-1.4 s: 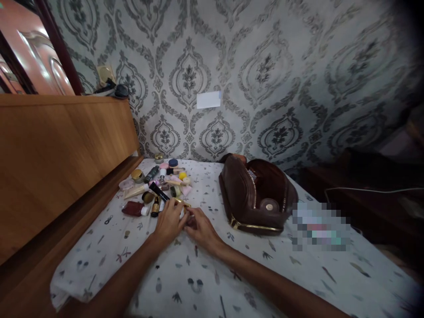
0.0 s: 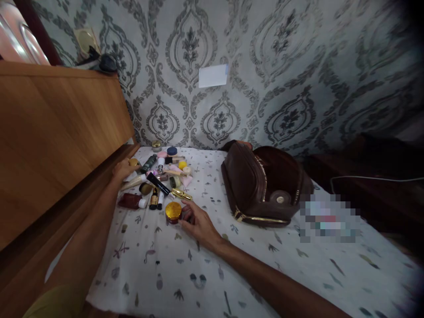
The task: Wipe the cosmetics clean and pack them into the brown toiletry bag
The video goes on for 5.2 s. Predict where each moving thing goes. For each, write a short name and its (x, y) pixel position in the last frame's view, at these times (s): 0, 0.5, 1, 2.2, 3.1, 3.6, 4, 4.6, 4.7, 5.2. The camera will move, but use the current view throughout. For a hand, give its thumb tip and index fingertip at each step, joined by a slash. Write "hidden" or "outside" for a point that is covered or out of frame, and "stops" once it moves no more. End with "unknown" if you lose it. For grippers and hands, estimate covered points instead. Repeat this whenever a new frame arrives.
white wipe: (135, 184) (144, 194) (189, 205) (211, 219) (207, 217) (212, 224) (202, 220) (205, 227) (208, 228) (189, 205)
frosted jar with gold lid: (133, 163) (160, 172) (214, 226) (227, 224) (221, 231) (225, 233) (223, 226) (224, 220) (223, 220) (218, 234)
left hand: (141, 166)/(132, 165) (166, 176)/(164, 167) (195, 183)/(195, 179) (211, 222)/(215, 208) (213, 221)/(213, 207) (209, 233)/(222, 234) (217, 227)/(208, 220) (216, 229)/(198, 238) (218, 231)/(201, 242) (199, 203)/(199, 203)
right hand: (179, 222)/(179, 202) (181, 213)/(189, 191) (198, 234)/(207, 208) (206, 229)/(213, 212) (206, 235)/(208, 213) (206, 240)/(208, 219) (211, 230)/(213, 211) (212, 227)/(219, 206) (214, 228)/(218, 207) (204, 247)/(205, 218)

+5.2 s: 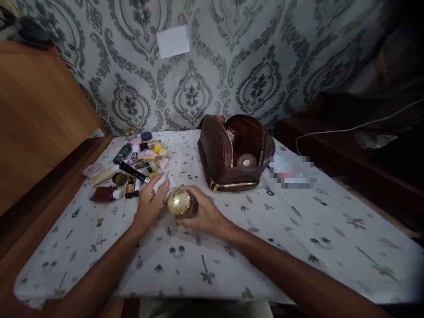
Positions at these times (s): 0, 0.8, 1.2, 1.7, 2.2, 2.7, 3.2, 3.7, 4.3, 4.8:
white wipe: (159, 184) (189, 195) (178, 196) (174, 192) (170, 187) (165, 187) (166, 190) (167, 190) (159, 214) (164, 215)
frosted jar with gold lid: (181, 203) (196, 188) (191, 191) (186, 198) (184, 199) (178, 198) (178, 202) (174, 213) (174, 207) (181, 188)
left hand: (168, 179)/(171, 180) (187, 201)/(189, 178) (191, 201)/(189, 187) (183, 193)/(181, 190) (180, 188)/(186, 190) (175, 186)/(176, 187) (174, 183)/(176, 194) (176, 185)/(177, 191) (171, 177)/(183, 189) unknown
right hand: (178, 220)/(177, 193) (196, 178)/(183, 183) (197, 178)/(185, 180) (190, 183)/(183, 192) (190, 185)/(186, 192) (179, 200)/(183, 197) (174, 220)/(178, 191) (176, 226)/(169, 198) (180, 219)/(174, 193) (184, 196)/(185, 182)

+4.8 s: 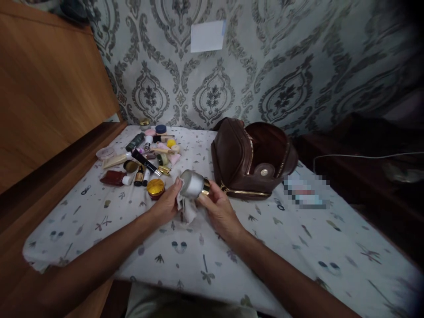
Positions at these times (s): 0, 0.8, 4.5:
frosted jar with gold lid: (195, 185) (195, 196) hidden
right hand: (198, 193)/(198, 180) (193, 208)/(192, 185) (172, 183)/(175, 191)

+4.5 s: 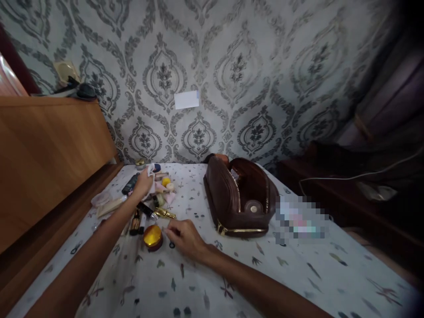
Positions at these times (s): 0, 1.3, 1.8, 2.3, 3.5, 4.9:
white wipe: hidden hidden (177, 216) (196, 235) (182, 223) (183, 235)
cream jar with navy lid: hidden hidden (196, 218) (193, 244) (200, 221) (197, 221)
right hand: (168, 230)/(172, 239) (178, 219)/(188, 199) (189, 230)/(198, 211) (189, 253)/(188, 231) (195, 232)/(201, 217) (191, 236)/(195, 214)

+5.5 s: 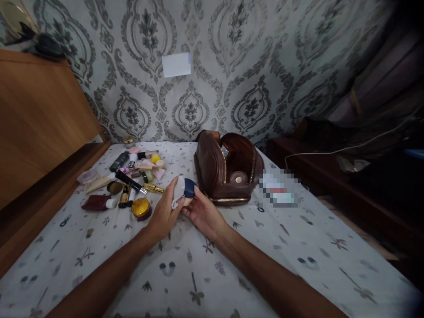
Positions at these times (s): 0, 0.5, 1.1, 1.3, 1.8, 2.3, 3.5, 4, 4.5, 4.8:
white wipe: (178, 191) (185, 193) (169, 194) (167, 195) (164, 194) (165, 210) (172, 194) (174, 199) (177, 205) (179, 210)
cream jar with navy lid: (188, 192) (193, 189) (184, 192) (183, 193) (179, 193) (180, 194) (186, 189) (175, 198) (185, 190) (194, 186)
left hand: (182, 197)/(177, 177) (186, 205)/(188, 182) (172, 187)/(174, 182) (180, 194)/(177, 183) (180, 191)/(178, 185) (173, 185)/(178, 189) (181, 195)/(175, 182) unknown
right hand: (193, 186)/(185, 189) (198, 183)/(183, 187) (193, 185)/(184, 187) (193, 187)/(184, 187) (179, 200)/(181, 187) (178, 204)/(186, 180) (184, 198)/(191, 184) (175, 209)/(181, 188) (187, 201)/(184, 184) (191, 195)/(195, 176)

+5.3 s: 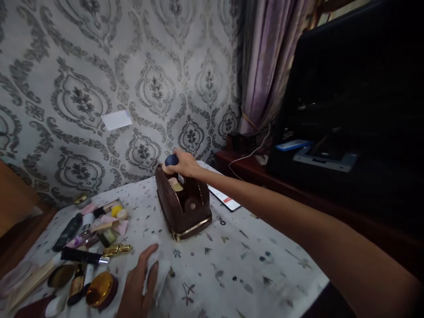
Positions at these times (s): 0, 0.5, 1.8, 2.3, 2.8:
white wipe: (152, 276) (165, 264) (163, 257) (164, 263) hidden
cream jar with navy lid: (170, 163) hidden (172, 176) stops
left hand: (155, 263)/(155, 246) (164, 274)/(168, 253) (163, 273)/(167, 251) (165, 273)/(170, 256) (155, 266)/(161, 260)
right hand: (169, 168)/(172, 157) (165, 175)/(168, 171) unknown

